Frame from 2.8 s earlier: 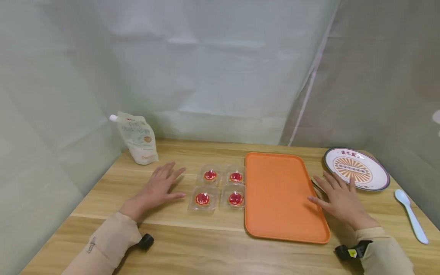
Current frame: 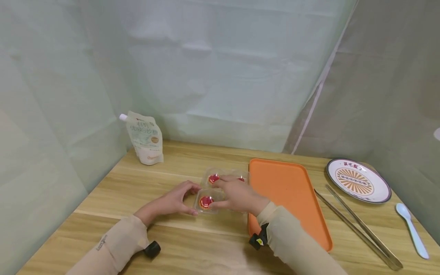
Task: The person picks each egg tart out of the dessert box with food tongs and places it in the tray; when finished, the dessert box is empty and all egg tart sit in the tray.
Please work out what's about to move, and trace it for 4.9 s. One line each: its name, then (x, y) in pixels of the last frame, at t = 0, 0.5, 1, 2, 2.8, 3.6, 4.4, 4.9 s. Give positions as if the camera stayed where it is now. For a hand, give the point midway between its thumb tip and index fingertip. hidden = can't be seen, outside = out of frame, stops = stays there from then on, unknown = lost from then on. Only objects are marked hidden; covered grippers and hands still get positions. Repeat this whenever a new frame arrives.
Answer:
clear plastic clamshell box with egg tart: (207, 202) (207, 202) (206, 202) (207, 201) (210, 201) (212, 203) (212, 211) (207, 212)
left hand: (192, 202) (192, 203) (193, 203) (193, 202) (197, 195) (212, 204) (202, 220) (195, 232)
right hand: (203, 196) (197, 199) (195, 201) (194, 198) (204, 193) (218, 199) (215, 218) (206, 235)

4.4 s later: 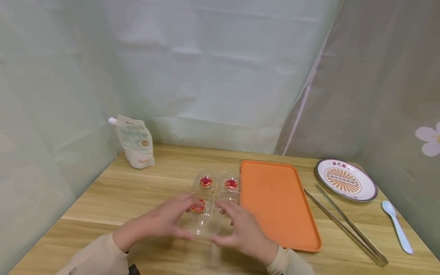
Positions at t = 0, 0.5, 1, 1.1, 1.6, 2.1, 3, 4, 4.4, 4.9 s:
clear plastic clamshell box with egg tart: (202, 213) (197, 215) (196, 216) (196, 216) (197, 215) (195, 221) stops
left hand: (192, 222) (185, 234) (177, 236) (177, 236) (175, 232) (183, 212) (205, 199) (213, 205) stops
right hand: (205, 220) (196, 237) (189, 238) (189, 237) (189, 236) (196, 224) (216, 198) (216, 204) stops

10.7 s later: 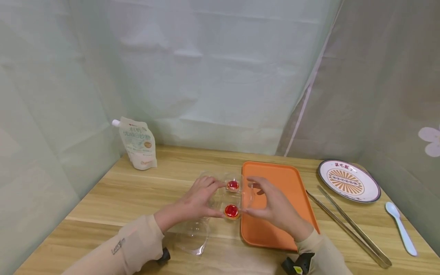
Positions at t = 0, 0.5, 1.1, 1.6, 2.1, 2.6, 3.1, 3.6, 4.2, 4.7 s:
clear plastic clamshell box with egg tart: (233, 208) (234, 210) (233, 216) (230, 221) stops
left hand: (219, 201) (226, 211) (220, 221) (213, 232) (210, 235) (210, 231) (207, 217) (196, 192) (187, 174) (190, 178)
right hand: (238, 195) (236, 204) (234, 218) (229, 234) (227, 239) (226, 239) (231, 227) (230, 207) (215, 184) (203, 176)

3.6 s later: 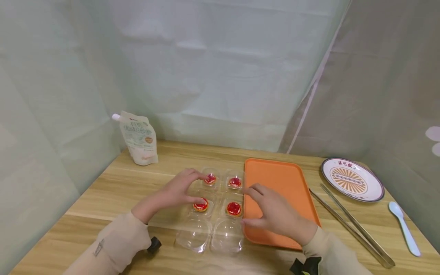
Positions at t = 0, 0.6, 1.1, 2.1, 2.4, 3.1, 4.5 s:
left hand: (198, 190) (189, 171) (192, 175) (195, 177) stops
right hand: (233, 206) (218, 182) (205, 173) (197, 176) (197, 177) (197, 171) (213, 151)

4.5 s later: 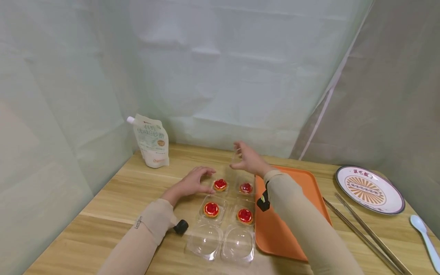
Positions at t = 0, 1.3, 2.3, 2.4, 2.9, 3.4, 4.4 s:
left hand: (208, 182) (208, 182) (208, 182) (208, 182) (208, 182) (211, 179) (226, 182)
right hand: (225, 155) (223, 163) (221, 165) (221, 164) (222, 162) (226, 158) (238, 172)

